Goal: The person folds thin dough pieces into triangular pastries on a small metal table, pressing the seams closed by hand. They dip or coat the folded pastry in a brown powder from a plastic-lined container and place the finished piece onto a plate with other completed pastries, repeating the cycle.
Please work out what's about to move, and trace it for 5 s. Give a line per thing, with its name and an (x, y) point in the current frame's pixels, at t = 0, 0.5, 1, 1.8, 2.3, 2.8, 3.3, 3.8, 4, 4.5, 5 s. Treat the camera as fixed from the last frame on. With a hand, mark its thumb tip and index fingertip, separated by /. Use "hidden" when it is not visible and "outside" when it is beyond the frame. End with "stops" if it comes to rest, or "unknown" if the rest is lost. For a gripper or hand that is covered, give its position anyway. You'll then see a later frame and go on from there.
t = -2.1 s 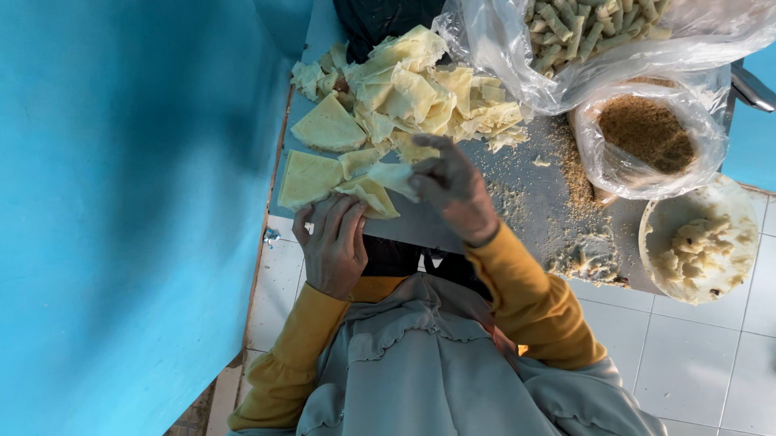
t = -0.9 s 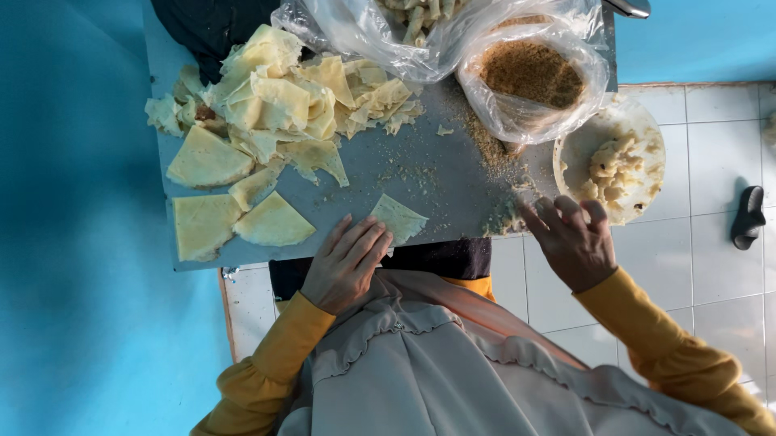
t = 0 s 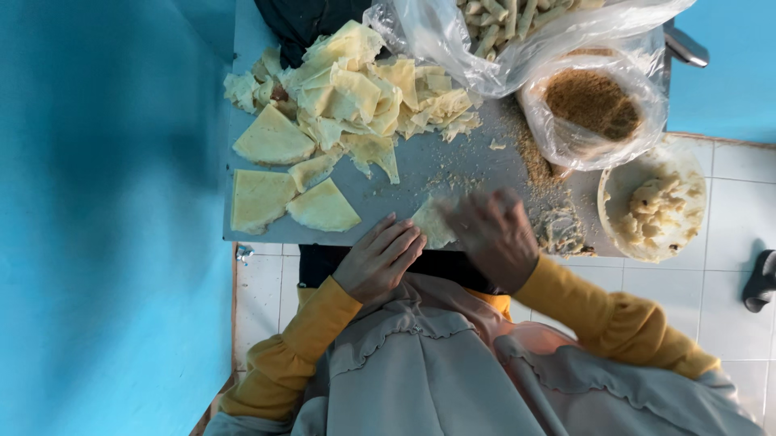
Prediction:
thin triangular dough wrapper: (432, 223) (444, 223) (441, 225) (446, 227) (441, 227) (441, 222) (442, 220) (449, 219) (447, 216) (455, 219) (457, 215)
left hand: (413, 253)/(422, 235) (420, 253)/(428, 235) (417, 232)/(409, 221) (430, 233)/(427, 226) (419, 256)/(434, 229) (430, 247)/(432, 235) (431, 250)/(440, 231) (443, 226)/(439, 220) (434, 243)/(440, 231) (439, 228)/(439, 219) (435, 230)/(440, 216)
right hand: (460, 231)/(445, 203) (615, 117)/(593, 108) (552, 153)/(567, 134) (472, 229)/(471, 214) (471, 237)/(464, 208) (453, 257)/(448, 224) (453, 243)/(453, 207) (458, 224)/(456, 183) (461, 242)/(462, 213) (461, 225)/(462, 191) (463, 222)/(473, 181)

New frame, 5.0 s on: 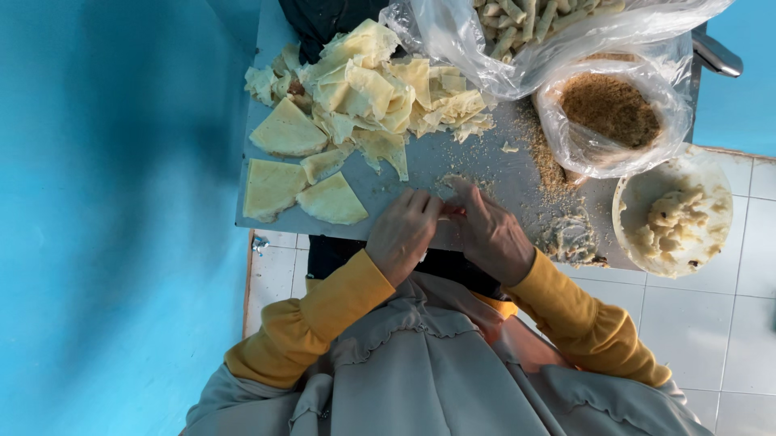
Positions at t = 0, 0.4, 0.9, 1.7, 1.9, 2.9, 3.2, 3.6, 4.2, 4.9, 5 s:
thin triangular dough wrapper: (449, 211) (440, 206) (432, 193) hidden hidden hidden hidden hidden hidden hidden hidden
thin triangular dough wrapper: (332, 200) (332, 200) (332, 197) (331, 192) (347, 197) (453, 219) (468, 223) (474, 201) (451, 219) stops
left hand: (429, 224)/(434, 211) (433, 241)/(433, 204) (367, 206)/(351, 169) (314, 224)/(318, 198) (332, 230)/(335, 203) (447, 233)/(443, 212) (469, 229)/(463, 204) (454, 213)/(455, 203) (429, 243)/(440, 227) (434, 237)/(443, 221) (437, 237)/(443, 219)
right hand: (453, 217)/(462, 178) (454, 230)/(453, 194) (440, 200)/(440, 155) (347, 195)/(341, 145) (359, 188)/(355, 145) (472, 226)/(467, 205) (478, 219)/(483, 168) (482, 208)/(492, 158) (462, 220)/(442, 186) (618, 117)/(601, 98) (610, 127)/(598, 105)

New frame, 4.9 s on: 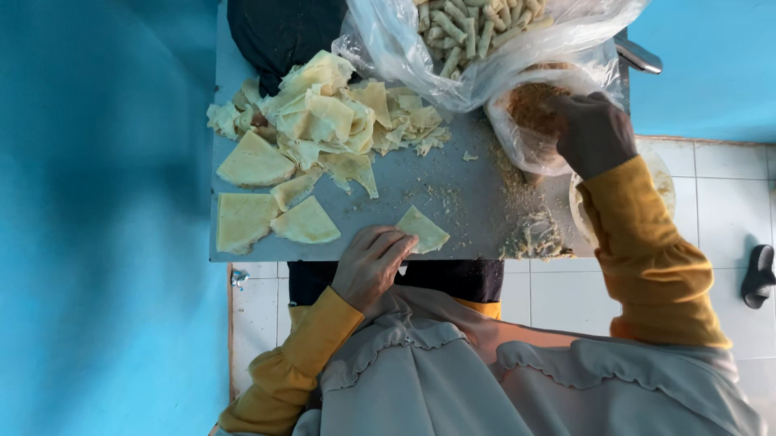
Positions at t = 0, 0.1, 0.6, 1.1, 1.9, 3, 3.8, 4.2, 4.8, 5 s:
thin triangular dough wrapper: (422, 231) (424, 230) (420, 233) (415, 230) (418, 234) (418, 222) (411, 218) (409, 205) hidden hidden
left hand: (407, 254)/(414, 237) (410, 252)/(413, 235) (407, 252)/(404, 245) (407, 249)/(401, 245) (405, 267)/(411, 248) (408, 236)/(408, 228) (406, 253)/(403, 220) (408, 223)/(380, 179) (308, 263)/(301, 237) (310, 263)/(299, 232)
right hand: (563, 122)/(545, 107) (558, 132)/(545, 112) (452, 214)/(453, 201) (452, 255)/(435, 237) (438, 254)/(438, 228) (426, 238)/(418, 204) (428, 240)/(419, 213) (434, 218)/(419, 174) (385, 218)/(363, 197) (307, 245)/(298, 198)

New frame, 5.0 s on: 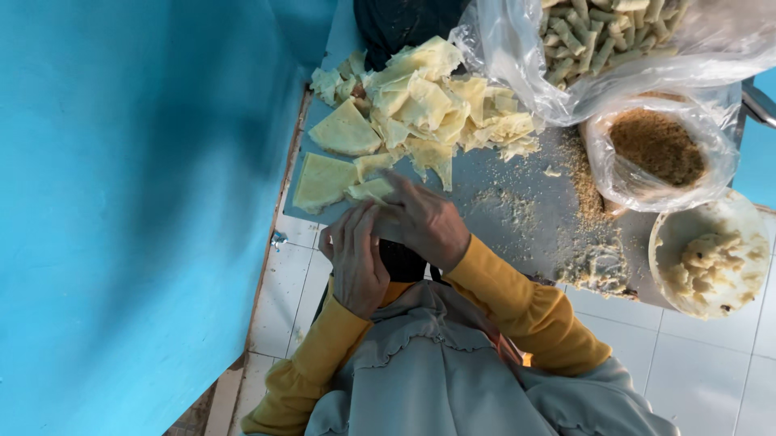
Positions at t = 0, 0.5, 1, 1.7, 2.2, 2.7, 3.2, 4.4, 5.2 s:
thin triangular dough wrapper: (373, 190) (382, 189) (489, 168) (493, 231) (492, 226) (492, 236) (495, 241) (487, 236) (495, 231)
left hand: (376, 235)/(375, 205) (383, 234)/(379, 204) (384, 234)/(381, 207) (462, 264)/(477, 244) (474, 251)/(479, 225) (463, 253)/(474, 247) (477, 264)/(485, 248) (467, 257)/(474, 245) (474, 255)/(478, 243)
right hand: (378, 218)/(383, 173) (409, 198)/(401, 156) (513, 188)/(519, 163) (515, 221)/(524, 188) (493, 249)/(497, 225) (610, 273)/(598, 246) (634, 298)/(663, 253) (512, 232)/(493, 198) (634, 157)/(628, 135)

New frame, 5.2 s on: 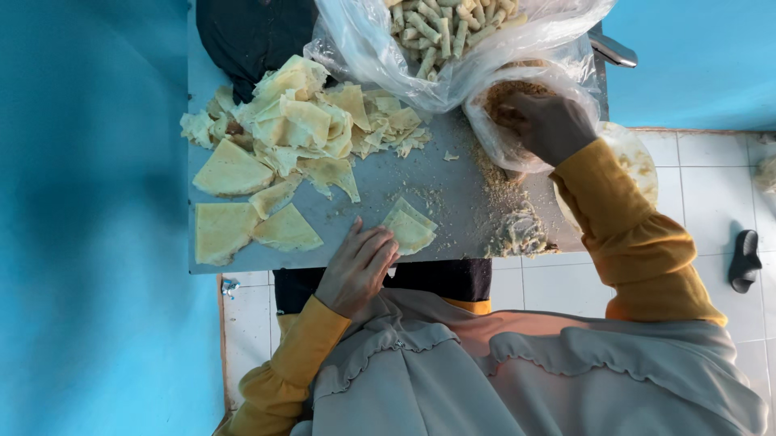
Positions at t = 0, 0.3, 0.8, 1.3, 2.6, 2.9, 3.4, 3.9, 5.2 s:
left hand: (395, 256)/(394, 244) (390, 260)/(387, 248) (389, 258)/(383, 246) (389, 263)/(391, 250) (404, 278)/(403, 259) (399, 266)/(403, 249) (410, 256)/(405, 251) (406, 259)/(411, 245) (405, 241)/(404, 230)
right hand: (517, 120)/(506, 101) (516, 105)/(520, 94) (420, 263)/(402, 236) (446, 258)/(424, 239) (428, 253)/(427, 227) (421, 273)/(416, 247) (424, 242)/(414, 187) (425, 249)/(421, 209) (430, 244)/(419, 210)

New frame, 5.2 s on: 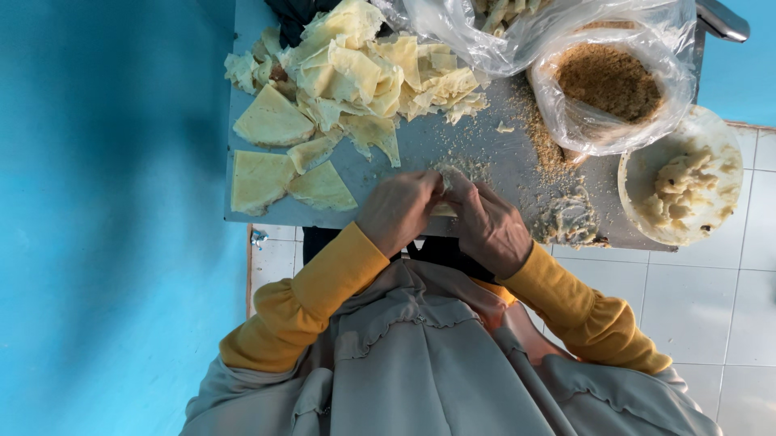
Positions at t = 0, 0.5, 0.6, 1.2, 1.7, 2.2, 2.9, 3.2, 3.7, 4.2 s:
thin triangular dough wrapper: (443, 210) (443, 210) (443, 210) (442, 202) (442, 195) (448, 191) (446, 189) (438, 187) (449, 194) (447, 194)
left hand: (435, 200)/(435, 189) (430, 203)/(435, 195) (431, 206)/(437, 197) (447, 209)/(433, 172) (425, 226)/(429, 200) (421, 220)/(428, 198) (421, 204)/(410, 190) (419, 203)/(410, 196) (429, 206)/(423, 202) (428, 207)/(421, 202)
right hand: (459, 205)/(453, 170) (459, 197)/(458, 153) (456, 198)/(457, 162) (460, 218)/(453, 171) (448, 181)/(461, 132) (603, 65)/(606, 52) (537, 122)/(551, 102) (451, 203)/(441, 193) (479, 196)/(483, 180) (474, 203)/(476, 177)

